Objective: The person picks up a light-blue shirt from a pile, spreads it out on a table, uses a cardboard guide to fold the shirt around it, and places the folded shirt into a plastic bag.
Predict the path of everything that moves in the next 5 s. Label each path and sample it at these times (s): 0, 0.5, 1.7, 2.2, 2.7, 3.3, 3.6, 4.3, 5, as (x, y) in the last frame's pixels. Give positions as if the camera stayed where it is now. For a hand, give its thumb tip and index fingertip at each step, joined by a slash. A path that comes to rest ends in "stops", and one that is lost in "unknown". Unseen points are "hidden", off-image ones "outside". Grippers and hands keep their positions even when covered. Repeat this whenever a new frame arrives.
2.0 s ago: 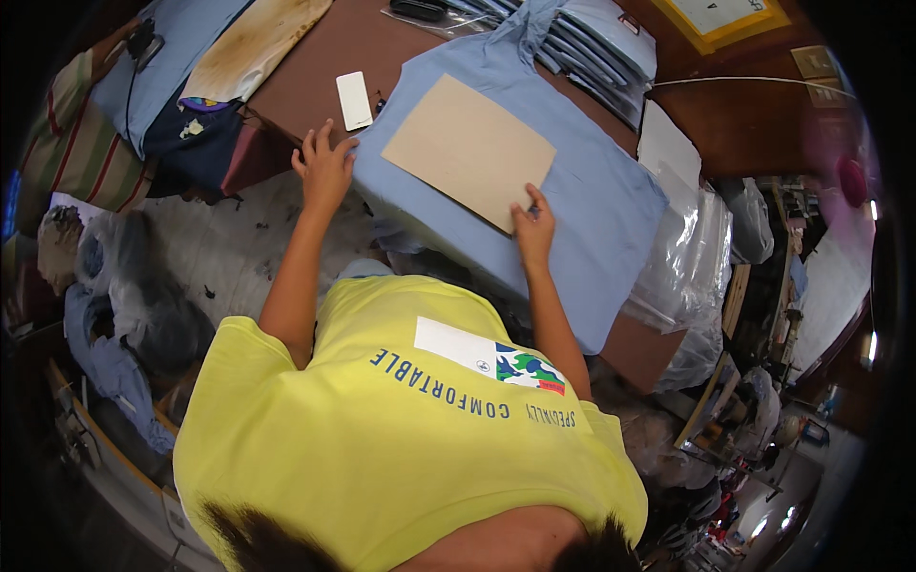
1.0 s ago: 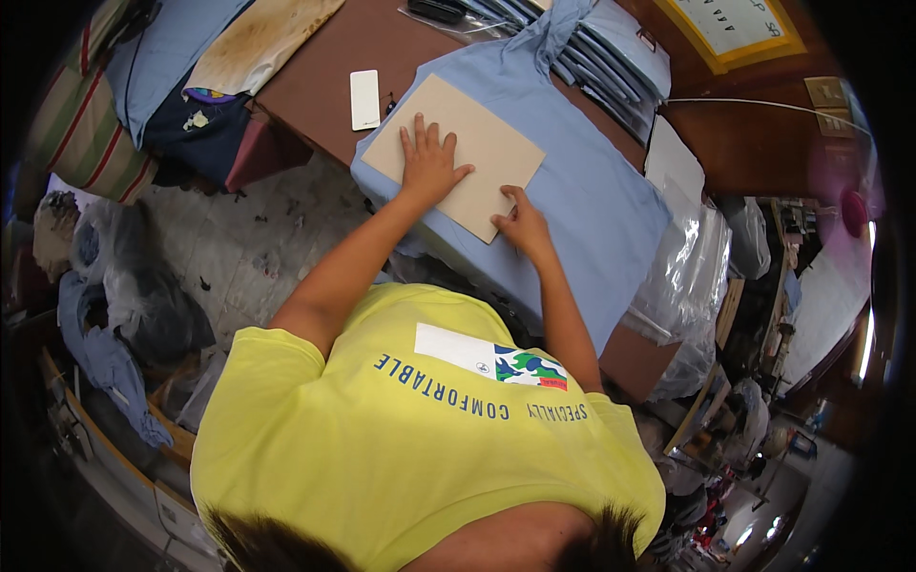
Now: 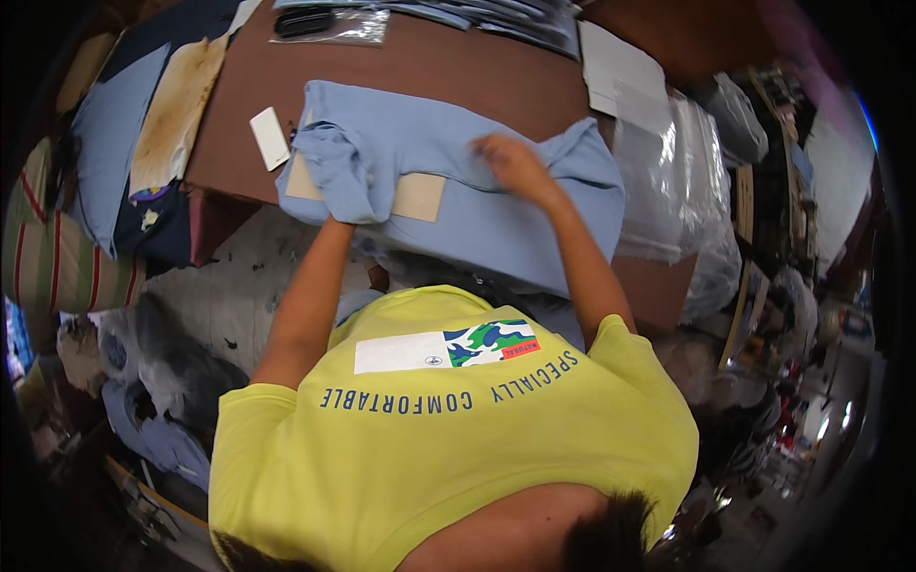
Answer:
light-blue long-sleeved shirt: (465, 179) (466, 187) (464, 195) (459, 185) (457, 185) (459, 187) (459, 187) (453, 207) (457, 166)
left hand: (376, 162)/(354, 136) (365, 159)/(350, 141) (362, 170)/(354, 140) (370, 122)/(371, 96) (326, 100)/(337, 92) (288, 97)/(300, 83) (256, 223)/(246, 215) (292, 243)/(303, 244) (326, 123)/(321, 125)
right hand: (488, 158)/(475, 148) (631, 220)/(634, 207) (386, 163)/(396, 122) (530, 174)/(562, 166) (429, 257)/(421, 241) (538, 219)/(561, 199) (592, 317)/(603, 314) (596, 313)/(589, 310) (590, 202)/(581, 198)

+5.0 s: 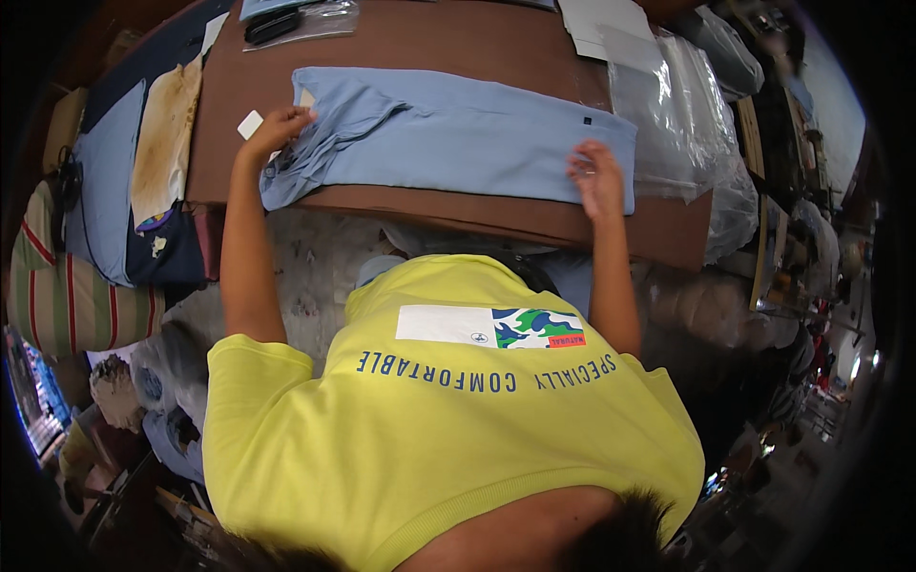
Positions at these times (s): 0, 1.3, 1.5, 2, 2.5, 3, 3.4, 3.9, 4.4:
light-blue long-sleeved shirt: (455, 134) (471, 140) (470, 136) (479, 142) (478, 143) (469, 142) (450, 138) stops
left hand: (314, 115)/(309, 119) (302, 135)/(324, 131) (302, 143)/(321, 147) (292, 139)/(307, 141) (447, 129)/(432, 96) (551, 171)/(560, 140) (544, 133)/(539, 105) (544, 160)/(557, 139) unknown
right hand: (595, 146)/(586, 144) (591, 164)/(605, 159) (615, 190)/(629, 192) (620, 216)/(623, 215) (590, 172)/(614, 156) (606, 179)/(626, 169) (553, 165)/(572, 127) (582, 213)/(579, 202) (582, 171)/(585, 170)

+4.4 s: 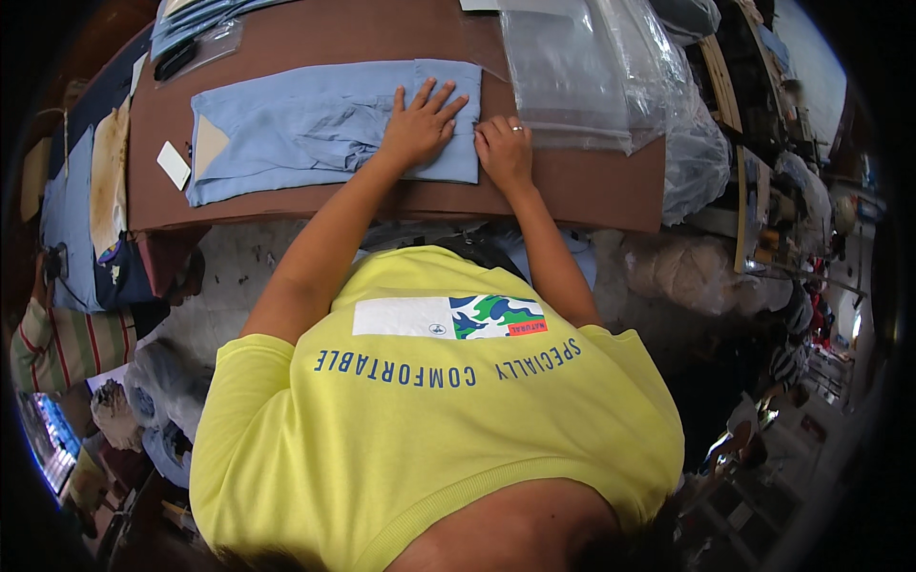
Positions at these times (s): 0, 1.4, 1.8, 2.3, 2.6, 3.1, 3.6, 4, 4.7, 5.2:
light-blue long-sleeved shirt: (335, 129) (254, 123) (251, 137) (243, 134) (239, 135) (252, 136) (265, 98) (596, 38) (642, 43) (631, 46)
right hand: (480, 135)/(483, 133) (244, 49)/(244, 48) (205, 92)/(209, 84) (250, 147)/(253, 110) (228, 150)/(227, 119) (201, 118)/(201, 104) (374, 58)/(360, 34) (692, 40)/(699, 31) (659, 107)/(659, 92) (563, 290)/(563, 296)

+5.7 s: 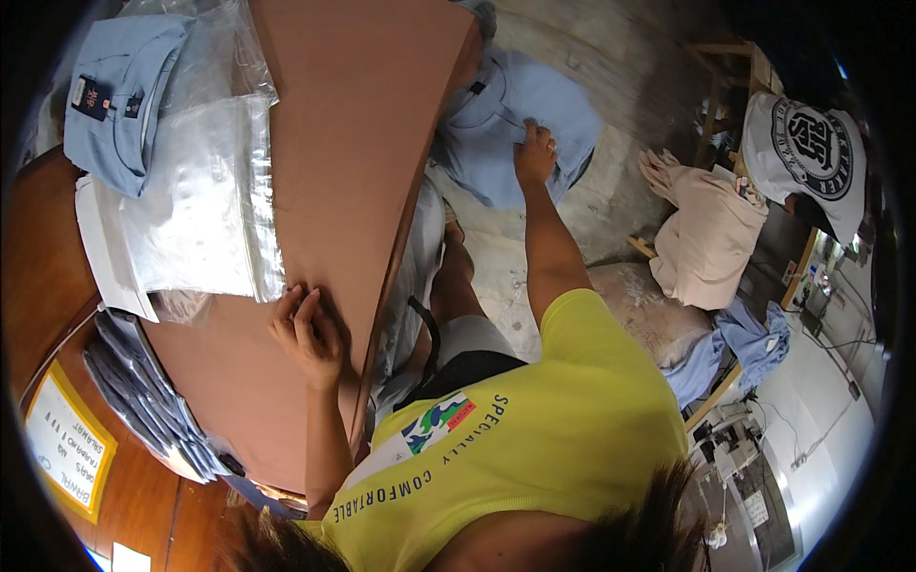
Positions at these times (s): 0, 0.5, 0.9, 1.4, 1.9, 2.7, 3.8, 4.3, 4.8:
light-blue long-sleeved shirt: (515, 129) (532, 175) outside (291, 442) (256, 473) (283, 497) (272, 386) (296, 377) (301, 391)
left hand: (312, 310)/(314, 292) (328, 323)/(329, 309) (330, 555)/(265, 554) (259, 455)/(242, 481) (256, 507)/(244, 509) (306, 539)/(296, 529) (343, 479)/(336, 480) (337, 475)/(335, 478) (266, 455)/(261, 443)
right hand: (522, 142)/(526, 130) (626, 161)/(630, 154) outside (321, 379)/(302, 376) (178, 369)/(172, 359) (178, 392)/(175, 370) (238, 303)/(231, 287) (219, 387)/(216, 346) (271, 394)/(252, 377)

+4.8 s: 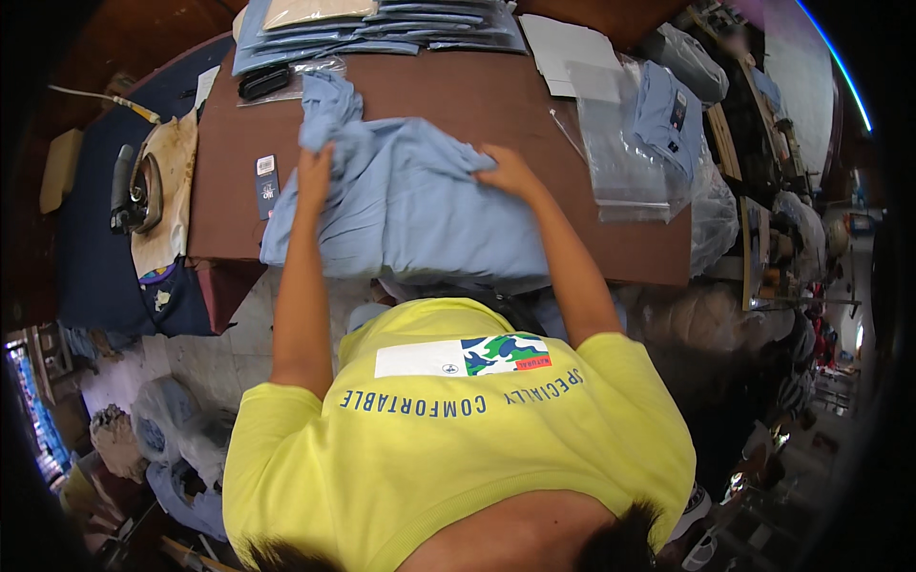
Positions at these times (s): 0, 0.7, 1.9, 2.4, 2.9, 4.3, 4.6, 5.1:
light-blue long-sleeved shirt: (415, 200) (434, 233) (434, 186) (429, 184) (442, 177) stops
beige cardboard sheet: (571, 57) (571, 57) (571, 57) (571, 57) (571, 57) (571, 57) (571, 51) (543, 57)
left hand: (333, 144)/(324, 137) (128, 151)/(129, 142) (243, 265)/(232, 263) (245, 235)/(244, 240) (262, 242)/(249, 230) (347, 87)/(340, 69) (363, 107)/(353, 90) (301, 133)/(298, 118)
right hand: (473, 178)/(476, 159) (705, 238)/(702, 229) (613, 245)/(620, 253) (579, 267)/(590, 272) (605, 251)/(618, 247) (526, 69)/(535, 65) (539, 46)/(539, 43) (624, 94)/(626, 78)

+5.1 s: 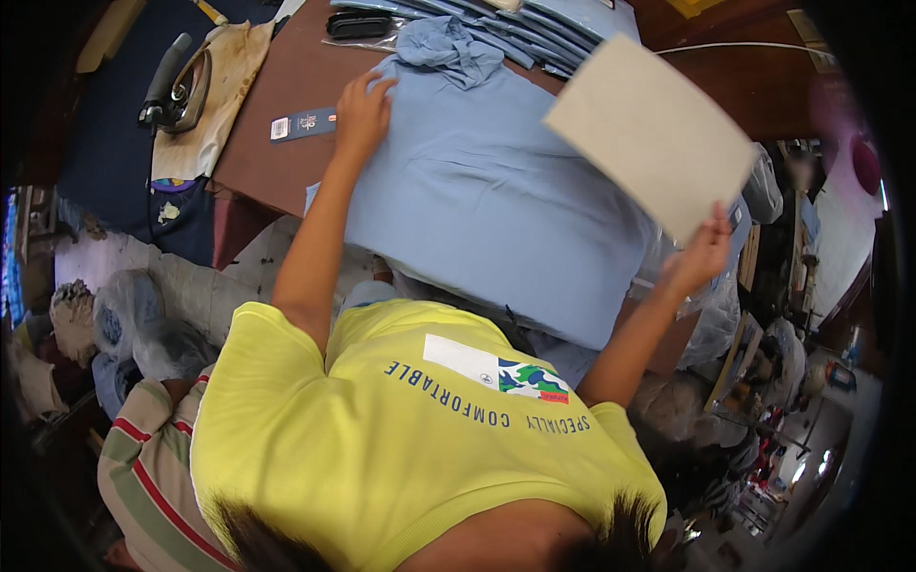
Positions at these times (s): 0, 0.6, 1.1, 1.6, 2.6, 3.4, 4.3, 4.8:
light-blue long-sleeved shirt: (479, 193) (479, 193) (507, 191) (513, 195) (513, 195) (513, 195) (501, 199) (481, 213)
beige cardboard sheet: (651, 137) (436, 166) (437, 165) (410, 166) (398, 188) (399, 185) (408, 193) (408, 193)
left hand: (390, 97)/(395, 81) (323, 149)/(320, 132) (369, 56)/(354, 69) (344, 146)/(331, 142) (384, 176)/(371, 150) (415, 172)/(391, 144) (437, 187)/(433, 147) (425, 188)/(426, 152)
right hand: (709, 219)/(718, 205) (483, 234)/(497, 210) (486, 235)/(499, 211) (463, 227)/(474, 200) (453, 242)/(465, 206) (457, 191)/(451, 162) (427, 72)/(449, 64) (608, 188)/(602, 171)

